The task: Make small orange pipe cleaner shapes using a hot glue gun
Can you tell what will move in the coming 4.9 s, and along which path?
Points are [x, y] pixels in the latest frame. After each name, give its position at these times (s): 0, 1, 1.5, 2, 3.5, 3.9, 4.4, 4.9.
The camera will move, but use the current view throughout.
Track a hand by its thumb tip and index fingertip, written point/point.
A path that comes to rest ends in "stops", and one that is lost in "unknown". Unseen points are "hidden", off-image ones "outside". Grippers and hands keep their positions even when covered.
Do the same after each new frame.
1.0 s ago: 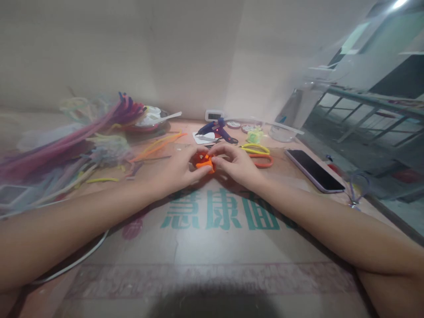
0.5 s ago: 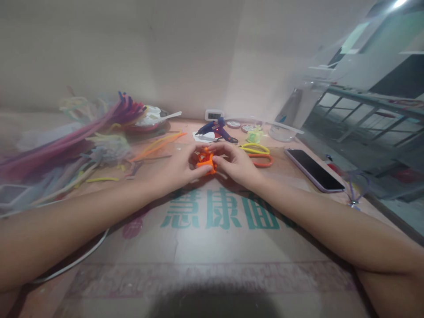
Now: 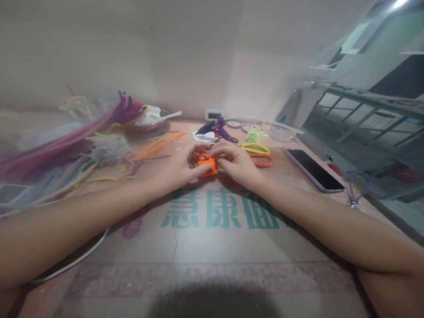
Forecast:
orange pipe cleaner cube frame: [207, 165] [185, 172] [185, 172] [185, 172] [190, 166] [202, 161] [204, 160] [212, 156]
long orange pipe cleaner: hidden hidden hidden [173, 138] [234, 165] [233, 167] [231, 169] [229, 171]
left hand: [212, 166]/[212, 149] [210, 152]/[207, 164] unknown
right hand: [217, 159]/[208, 160] [217, 143]/[220, 148] [215, 153]/[213, 148] [211, 162]/[206, 156] [226, 157]/[231, 164] [210, 163]/[208, 164] [212, 161]/[213, 165] [220, 152]/[222, 159]

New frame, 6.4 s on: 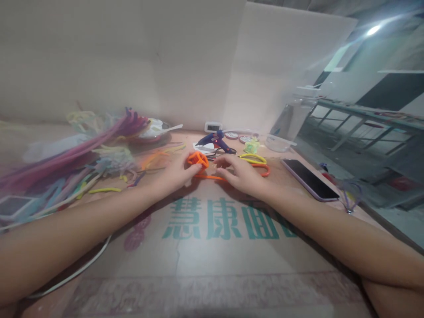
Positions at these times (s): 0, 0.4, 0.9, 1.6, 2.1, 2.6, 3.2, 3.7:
orange pipe cleaner cube frame: [197, 162] [197, 160] [206, 169] [198, 158] [200, 162] stops
blue hot glue gun: [215, 140] [215, 140] [212, 139] [228, 102] [243, 162] [239, 168] stops
left hand: [202, 164]/[203, 160] [199, 160]/[202, 158] [208, 177]/[211, 169] [202, 161]/[203, 155] [208, 167]/[205, 160] stops
right hand: [218, 168]/[213, 165] [232, 157]/[227, 147] [214, 146]/[218, 143] [223, 116]/[223, 112] [237, 167]/[235, 171] [234, 176]/[240, 176] stops

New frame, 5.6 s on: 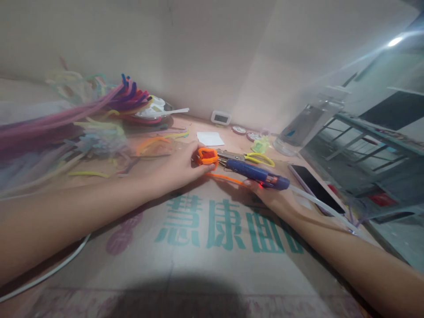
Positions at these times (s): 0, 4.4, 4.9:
left hand: [216, 166]/[208, 159] [214, 156]/[208, 153] [214, 157]/[208, 153]

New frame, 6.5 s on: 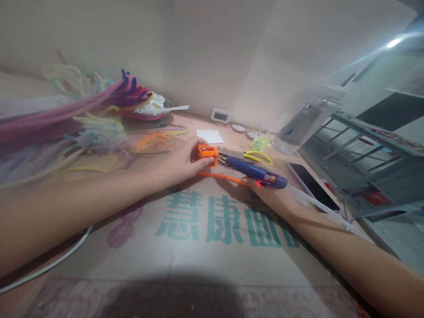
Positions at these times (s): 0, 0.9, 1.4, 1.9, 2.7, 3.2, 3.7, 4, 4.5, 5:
orange pipe cleaner cube frame: [208, 155] [212, 160] [200, 143] [199, 142] [202, 146] [206, 158] [207, 160] [207, 160] [210, 159] [210, 159]
long orange pipe cleaner: [229, 178] [229, 178] [229, 178] [229, 178] [239, 179] [244, 173] [243, 177] stops
blue hot glue gun: [254, 171] [266, 147] [234, 125] [223, 129] stops
left hand: [214, 159]/[209, 153] [217, 167]/[213, 156] [206, 141]/[201, 138] [206, 142]/[202, 136] [206, 155]/[206, 149] [212, 167]/[208, 163] [213, 170]/[210, 155] [212, 170]/[209, 153] [213, 164]/[217, 154] [217, 165]/[217, 152]
right hand: [244, 175]/[247, 177] [256, 152]/[250, 162] [236, 135]/[238, 134] [228, 139]/[232, 138] [219, 176]/[218, 181] [226, 166]/[229, 169] [222, 171]/[228, 174] stops

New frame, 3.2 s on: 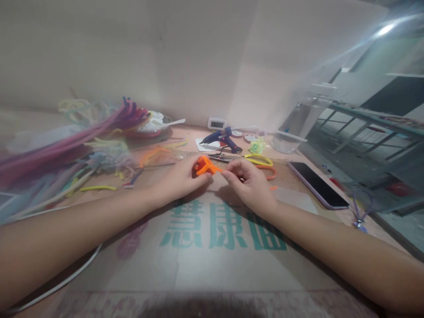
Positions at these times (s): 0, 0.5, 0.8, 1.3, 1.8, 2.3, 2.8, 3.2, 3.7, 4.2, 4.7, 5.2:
orange pipe cleaner cube frame: [204, 166] [205, 168] [205, 168] [208, 167] [208, 167] [208, 168] [210, 168] [210, 168] [209, 169] [207, 167] [207, 171] [206, 176]
left hand: [210, 175]/[207, 171] [212, 177]/[208, 163] [212, 177]/[208, 161] [211, 172]/[215, 162] [214, 172]/[215, 159] [210, 168]/[214, 160] [208, 171]/[217, 159] [213, 171]/[218, 157] [210, 170]/[216, 159] [206, 168]/[215, 159] [203, 171]/[216, 165] [202, 175]/[215, 168]
right hand: [222, 172]/[227, 174] [220, 177]/[226, 180] [219, 176]/[226, 179] [220, 175]/[227, 177] [220, 175]/[226, 177] [217, 176]/[222, 178] [218, 175]/[220, 176] [219, 175]/[221, 176] [218, 177]/[215, 171] [222, 176]/[216, 166] [220, 177]/[213, 169] [217, 181]/[209, 177]

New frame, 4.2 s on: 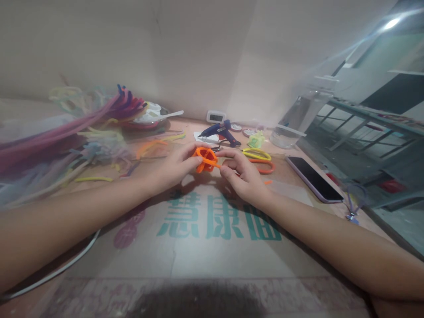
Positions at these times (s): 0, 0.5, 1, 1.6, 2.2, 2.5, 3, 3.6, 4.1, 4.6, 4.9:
orange pipe cleaner cube frame: [205, 160] [204, 163] [204, 169] [207, 168] stops
left hand: [204, 160]/[213, 152] [201, 163]/[214, 157] [200, 168]/[213, 161] [204, 168]/[215, 159] [208, 166]/[218, 158] [209, 159]/[218, 158] [199, 160]/[198, 157] [195, 157]/[196, 152] [200, 158]/[203, 151] [208, 159]/[215, 158] [207, 161]/[213, 158]
right hand: [220, 168]/[214, 159] [218, 170]/[211, 162] [215, 173]/[207, 169] [219, 169]/[211, 172] [219, 167]/[211, 170] [221, 166]/[213, 167] [221, 163]/[214, 164] [220, 166]/[212, 165] stops

